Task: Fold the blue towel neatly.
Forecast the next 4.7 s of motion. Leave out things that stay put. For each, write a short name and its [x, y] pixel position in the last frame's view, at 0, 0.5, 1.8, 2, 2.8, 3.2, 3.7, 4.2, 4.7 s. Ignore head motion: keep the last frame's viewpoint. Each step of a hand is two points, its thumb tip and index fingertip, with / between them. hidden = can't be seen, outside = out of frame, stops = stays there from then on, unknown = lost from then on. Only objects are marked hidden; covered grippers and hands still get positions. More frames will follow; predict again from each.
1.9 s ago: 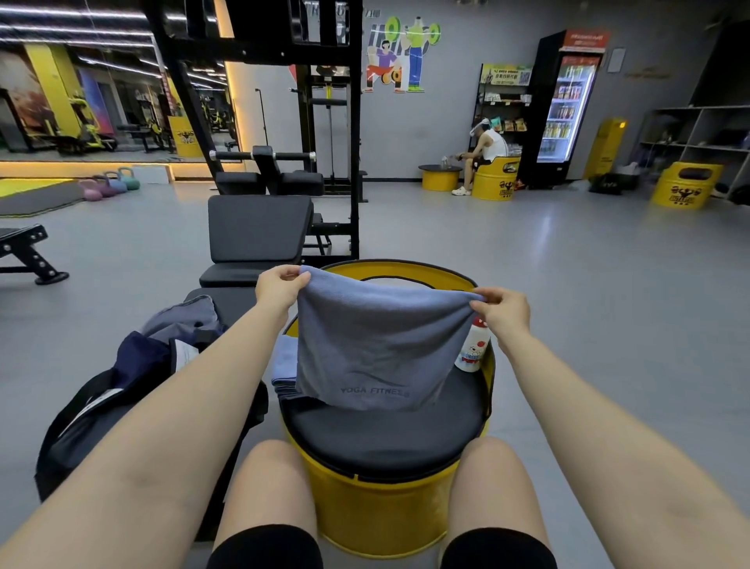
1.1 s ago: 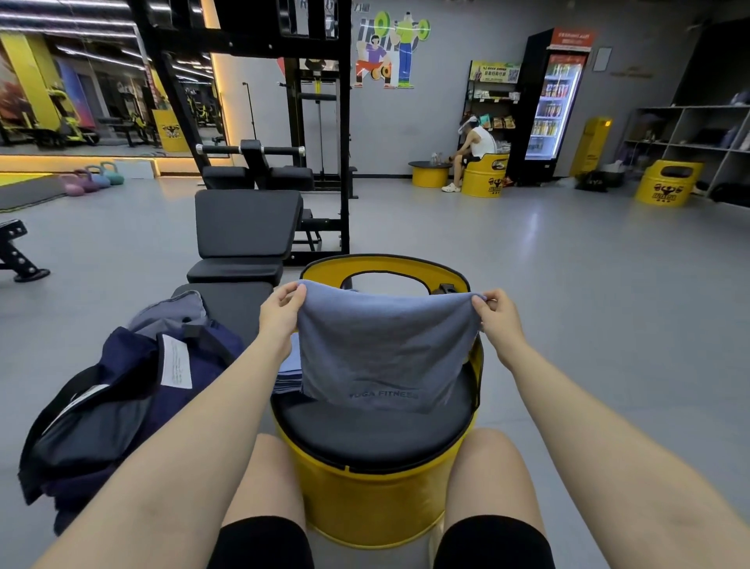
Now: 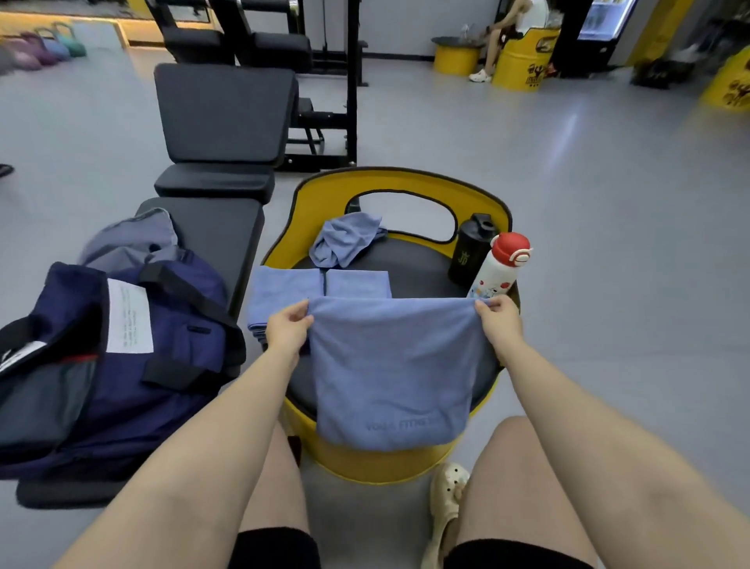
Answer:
blue towel: [395, 371] [388, 363] [389, 408] [389, 405] [388, 399] [386, 377] stops
left hand: [310, 320]/[305, 306] [306, 310]/[318, 299] [305, 422]/[315, 421] [332, 417]/[316, 415] [317, 383]/[321, 367] [321, 363]/[301, 345] [328, 389]/[320, 383] [325, 392]/[321, 395] [331, 384]/[331, 357]
right hand: [480, 300]/[483, 302] [463, 293]/[464, 295] [471, 420]/[471, 425] [457, 415]/[469, 415] [416, 393]/[426, 370] [418, 365]/[428, 351] [460, 386]/[467, 383] [474, 397]/[471, 393] [433, 375]/[430, 361]

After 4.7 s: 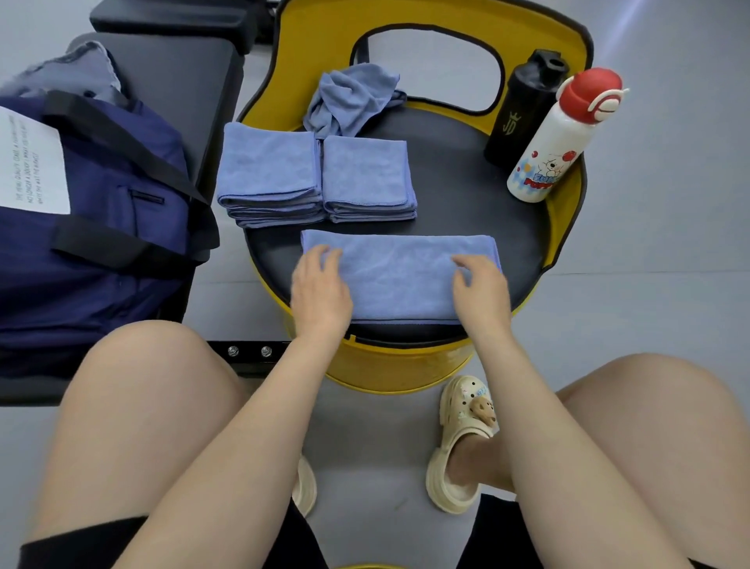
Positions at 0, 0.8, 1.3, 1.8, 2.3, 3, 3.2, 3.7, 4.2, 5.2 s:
blue towel: [401, 276] [395, 278] [400, 278] [376, 275] [403, 269] [419, 271] [424, 271] [438, 276] [420, 272] [378, 156]
left hand: [328, 276]/[329, 243] [328, 260]/[317, 236] [326, 267]/[318, 273] [306, 231]/[278, 224] [357, 253]/[371, 236] [420, 279]/[419, 252] [427, 282]/[427, 253] [416, 267]/[412, 242] [385, 259]/[376, 227] [339, 153]/[339, 122]
right hand: [462, 269]/[459, 253] [450, 269]/[465, 244] [405, 278]/[413, 249] [371, 279]/[387, 249] [369, 246]/[384, 259] [454, 262]/[454, 264] [469, 268]/[469, 267] [482, 280]/[487, 280] [455, 268]/[461, 266] [418, 149]/[427, 147]

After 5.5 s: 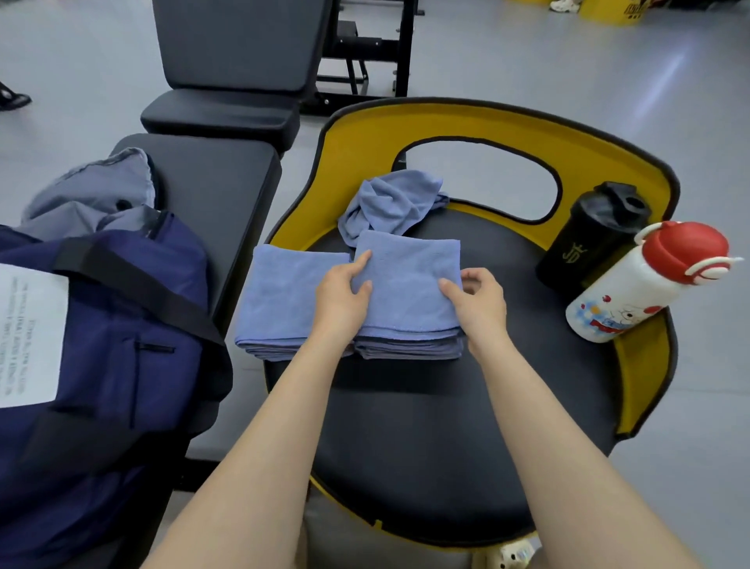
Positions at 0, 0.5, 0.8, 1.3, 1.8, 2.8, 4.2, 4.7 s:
blue towel: [391, 203] [391, 203] [391, 203] [391, 203] [393, 200] [410, 112] hidden hidden
left hand: [366, 280]/[365, 249] [384, 276]/[381, 239] [386, 288]/[376, 253] [372, 267]/[372, 243] [378, 230]/[382, 215] outside unknown
right hand: [442, 276]/[455, 273] [415, 278]/[420, 249] [408, 290]/[420, 259] [417, 255]/[424, 233] [395, 227]/[397, 212] outside unknown

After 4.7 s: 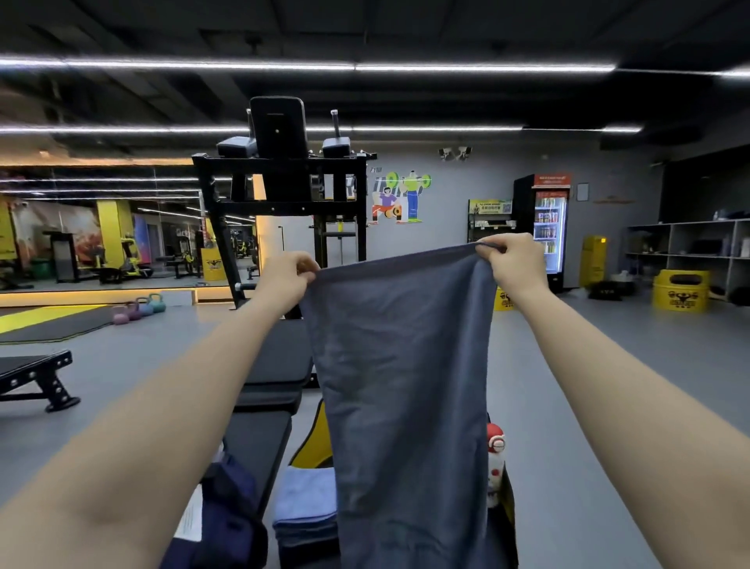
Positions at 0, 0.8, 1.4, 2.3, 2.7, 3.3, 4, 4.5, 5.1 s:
blue towel: [404, 411] [404, 427] [384, 479] outside outside outside outside [384, 568] [386, 561]
left hand: [308, 271]/[318, 270] [322, 268]/[325, 267] [320, 349]/[327, 349] [325, 536]/[332, 538] outside [333, 544]/[329, 561] outside [320, 509]/[319, 519] [317, 503]/[315, 501]
right hand: [480, 244]/[478, 239] [483, 270]/[481, 267] [445, 347]/[447, 347] [439, 531]/[440, 531] outside [435, 556]/[450, 549] [445, 532]/[446, 531] [451, 505]/[451, 505] [457, 495]/[460, 490]

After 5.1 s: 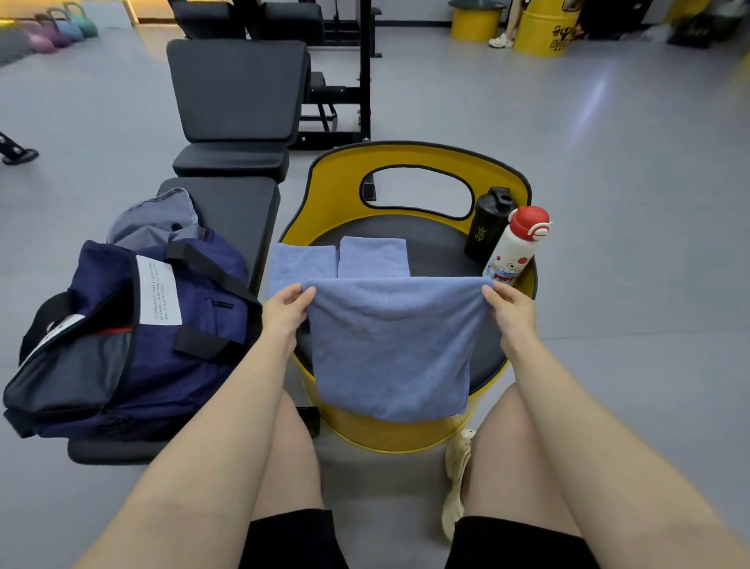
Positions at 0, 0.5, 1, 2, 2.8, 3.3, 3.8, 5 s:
blue towel: [394, 346] [393, 342] [386, 301] [409, 323] [395, 341] [394, 349] stops
left hand: [314, 291]/[311, 288] [313, 277]/[315, 280] [295, 241]/[296, 238] [308, 263]/[303, 246] [313, 321]/[323, 313] [320, 363]/[324, 366] [316, 367]/[331, 348] [360, 339]/[355, 319]
right hand: [482, 288]/[485, 282] [482, 280]/[483, 277] [493, 246]/[496, 240] [521, 261]/[526, 248] [476, 316]/[474, 307] [473, 362]/[469, 363] [473, 344]/[472, 339] [415, 339]/[418, 320]

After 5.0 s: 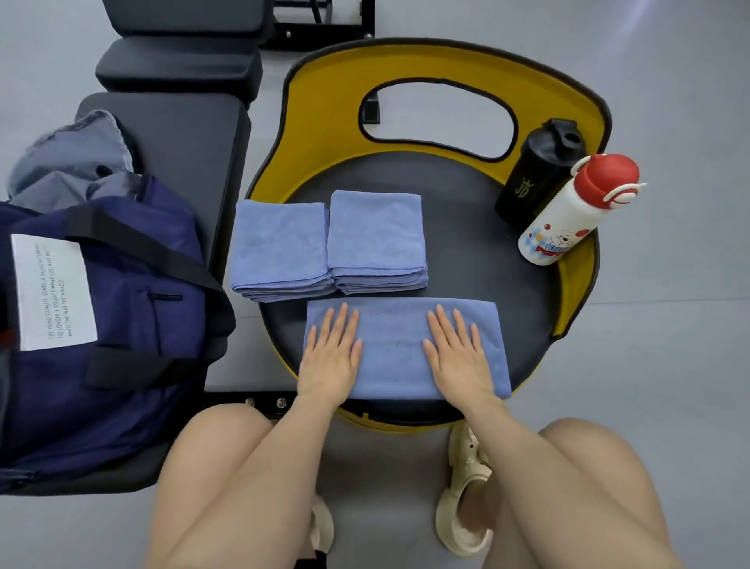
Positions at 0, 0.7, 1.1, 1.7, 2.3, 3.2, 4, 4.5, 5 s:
blue towel: [401, 348] [403, 347] [390, 348] [378, 350] [399, 344] [411, 346] [360, 349] [324, 348] [309, 368]
left hand: [357, 341]/[351, 305] [324, 337]/[303, 326] [317, 331]/[309, 338] [326, 319]/[314, 327] [362, 339]/[364, 311] [399, 343]/[390, 310] [325, 351]/[328, 313] [287, 349]/[289, 308] [232, 339]/[204, 286]
right hand: [430, 342]/[432, 308] [415, 350]/[423, 310] [397, 350]/[409, 312] [359, 323]/[353, 329] [401, 318]/[404, 329] [414, 342]/[422, 309] [368, 345]/[381, 310] [336, 340]/[349, 302] [293, 325]/[313, 267]

